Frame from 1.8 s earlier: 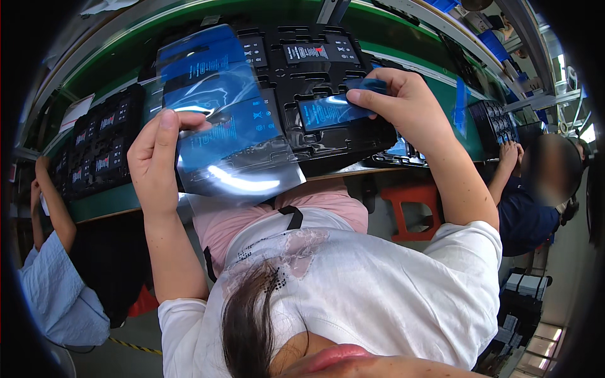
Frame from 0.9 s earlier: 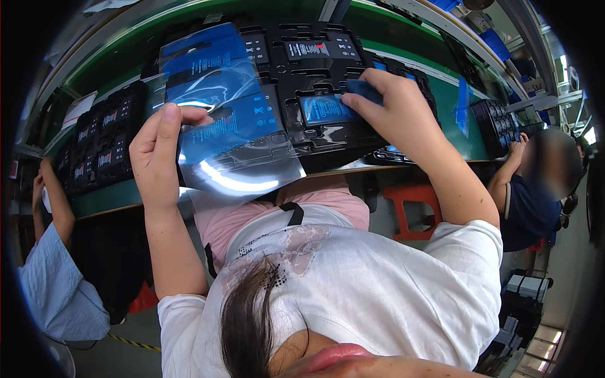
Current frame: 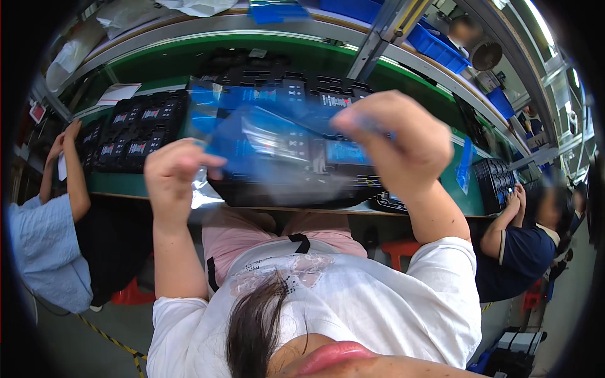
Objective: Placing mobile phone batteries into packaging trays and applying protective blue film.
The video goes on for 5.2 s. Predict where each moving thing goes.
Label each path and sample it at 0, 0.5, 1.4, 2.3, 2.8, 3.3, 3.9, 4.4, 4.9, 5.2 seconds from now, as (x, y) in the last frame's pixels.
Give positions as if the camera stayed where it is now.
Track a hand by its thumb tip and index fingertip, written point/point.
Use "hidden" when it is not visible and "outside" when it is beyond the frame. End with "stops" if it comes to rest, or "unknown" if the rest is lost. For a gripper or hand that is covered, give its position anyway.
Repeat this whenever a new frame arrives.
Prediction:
clear backing sheet with blue films: (269, 156) (259, 149) (254, 147) (211, 175) (153, 203) (152, 188) (156, 181) (166, 191) (163, 190) (149, 181)
blue protective film: (326, 121) (347, 97) (344, 102) (309, 102) stops
blue protective film: hidden hidden hidden (214, 163) (258, 117) (274, 141) (272, 144) (275, 145) stops
blue protective film: hidden hidden hidden hidden hidden hidden hidden (183, 163) (279, 59) (284, 92)
left hand: (191, 161)/(217, 163) (186, 151)/(241, 142) (176, 160)/(238, 144) (198, 180)/(207, 160) (71, 202)/(111, 166) (94, 182)/(124, 167) (98, 175)/(126, 161) (141, 189)/(141, 149) (88, 183)/(118, 162) (102, 181)/(120, 162)
right hand: (348, 119)/(355, 104) (353, 92)/(361, 91) (350, 100)/(360, 100) (251, 164)/(231, 144) (280, 110)/(290, 104) (282, 134)/(296, 130) (278, 139)/(294, 130) (212, 180)/(186, 148) (281, 60)/(298, 67) (283, 82)/(296, 87)

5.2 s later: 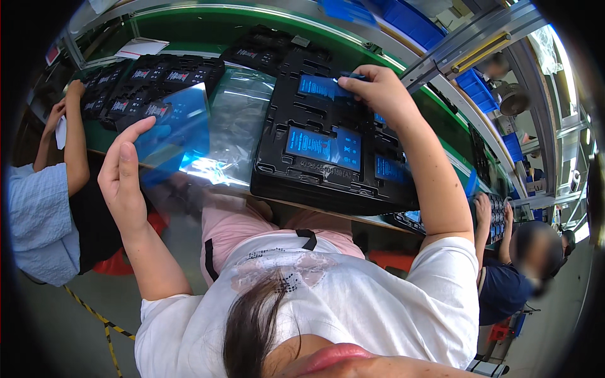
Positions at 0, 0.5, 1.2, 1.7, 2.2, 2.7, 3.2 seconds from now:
clear backing sheet with blue films: (178, 151) (182, 152) (185, 155) (179, 160) (177, 192) (221, 196) (330, 153)
black tray of four batteries: (363, 130) (363, 130) (363, 130) (359, 127) (383, 110) (429, 140) (445, 193)
blue protective film: (392, 171) (392, 171) (392, 171) (392, 171) (426, 153) (461, 188) (464, 222)
blue protective film: (380, 119) (380, 119) (380, 119) (380, 119) (417, 106) (464, 155) (462, 182)
blue protective film: (326, 146) (326, 146) (326, 146) (326, 146) (338, 132) (410, 134) (446, 218)
blue protective film: (327, 88) (327, 91) (329, 92) (328, 90) (346, 76) (412, 94) (436, 167)
left hand: (121, 141)/(144, 122) (133, 136)/(150, 123) (134, 141)/(149, 128) (140, 146)/(154, 137) (148, 175)/(162, 163) (128, 155)/(185, 132) (268, 86)/(310, 89)
right hand: (340, 81)/(348, 88) (338, 85)/(346, 92) (345, 93)/(361, 72) (406, 125)/(421, 126) (450, 109)/(450, 122) (478, 187)/(471, 174) (460, 234)/(461, 224)

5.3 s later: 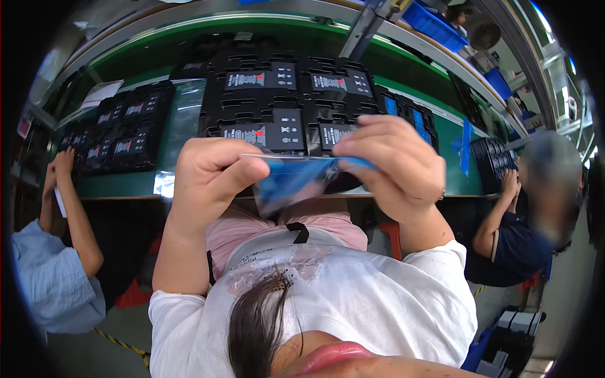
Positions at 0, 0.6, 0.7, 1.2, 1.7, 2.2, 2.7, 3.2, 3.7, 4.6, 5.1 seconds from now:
clear backing sheet with blue films: (298, 180) (280, 172) (281, 172) (280, 168) (272, 149) (272, 191) (195, 156) (168, 141) stops
blue protective film: (317, 166) (357, 133) stops
blue protective film: hidden hidden hidden hidden (274, 141) (334, 152) (398, 100) (271, 111) (254, 157) (259, 123) (254, 134)
left hand: (263, 162)/(264, 169) (241, 157)/(253, 146) (240, 157)/(252, 148) (245, 156)/(254, 146) (233, 118)/(255, 118) (197, 221)/(193, 221) (191, 131)/(179, 127) (193, 111)/(227, 104) (221, 159)/(222, 119) (210, 133)/(214, 103) (210, 135)/(214, 107)
right hand: (345, 158)/(347, 144) (372, 126)/(380, 130) (372, 126)/(374, 130) (368, 130)/(373, 130) (330, 162)/(355, 72) (359, 147)/(340, 153) (414, 101)/(389, 102) (316, 132)/(294, 101) (286, 175)/(246, 134) (281, 110)/(291, 109) (278, 121)/(288, 116)

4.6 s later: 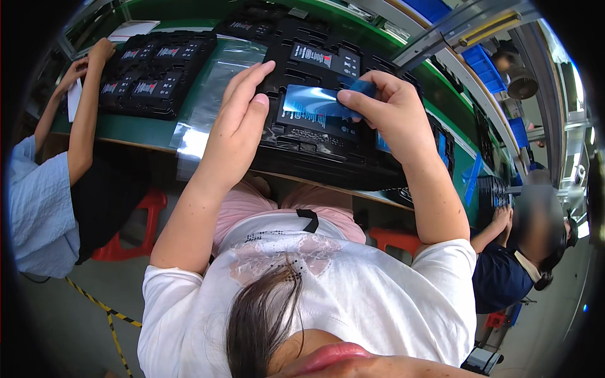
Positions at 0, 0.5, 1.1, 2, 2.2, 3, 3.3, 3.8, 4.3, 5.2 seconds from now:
blue protective film: (326, 102) (316, 111) (314, 113) (330, 115) stops
left hand: (262, 95)/(272, 67) (261, 97)/(273, 71) (258, 100)/(284, 91) (262, 107)/(283, 103) (289, 103)/(312, 84) (291, 110)/(306, 86) (295, 113)/(306, 87) unknown
right hand: (343, 96)/(349, 98) (336, 106)/(342, 104) (334, 106)/(342, 104) (378, 99)/(383, 72) (389, 1)/(392, 0) outside outside outside outside outside

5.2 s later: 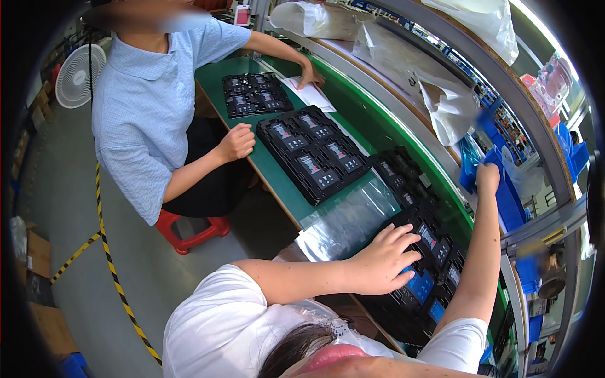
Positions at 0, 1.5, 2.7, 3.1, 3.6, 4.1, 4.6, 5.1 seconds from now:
clear backing sheet with blue films: (473, 161) (503, 148) (401, 242) (398, 248) (381, 217) (342, 235) (342, 240) (342, 244)
blue protective film: hidden hidden hidden (375, 253) (384, 253) (443, 230) (428, 234) (427, 236)
left hand: (411, 275)/(417, 256) (453, 204)/(462, 189) (404, 206)/(406, 158) (394, 286)/(399, 257) (374, 249)/(348, 239) (319, 194)/(340, 201) (318, 211)/(337, 210) (320, 212)/(337, 211)
right hand: (480, 162)/(483, 167) (522, 184)/(525, 181) (408, 271)/(448, 228) (400, 281)/(411, 268) (418, 272)/(423, 264) (456, 235)/(456, 239) (443, 235)/(445, 236) (441, 239)/(443, 240)

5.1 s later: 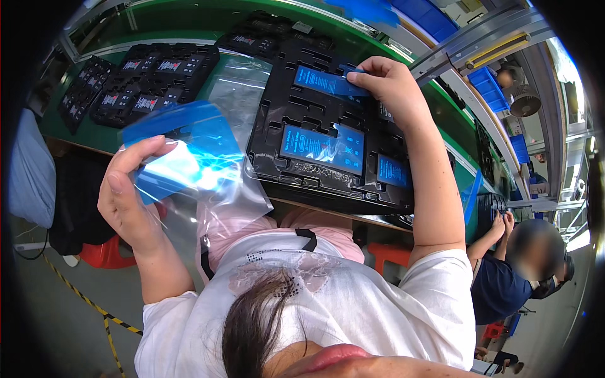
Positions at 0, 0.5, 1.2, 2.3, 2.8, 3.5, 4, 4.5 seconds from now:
clear backing sheet with blue films: (194, 168) (192, 171) (198, 172) (171, 168) (185, 180) (182, 194) (186, 184) (186, 193)
blue protective film: hidden hidden hidden (406, 82) (395, 109) (389, 107) (392, 109) (413, 120)
left hand: (109, 176)/(155, 139) (103, 179)/(151, 141) (122, 180)/(155, 142) (61, 203)/(125, 141) (84, 182)/(138, 142) (85, 193)/(138, 151) (91, 187)/(141, 151) (100, 194)/(143, 159)
right hand: (350, 77)/(355, 78) (348, 79)/(355, 78) (360, 74)/(371, 45) (415, 86)/(420, 88) (403, 104)/(411, 108) (400, 105)/(407, 107) (402, 107)/(416, 96) (337, 123)/(336, 88)

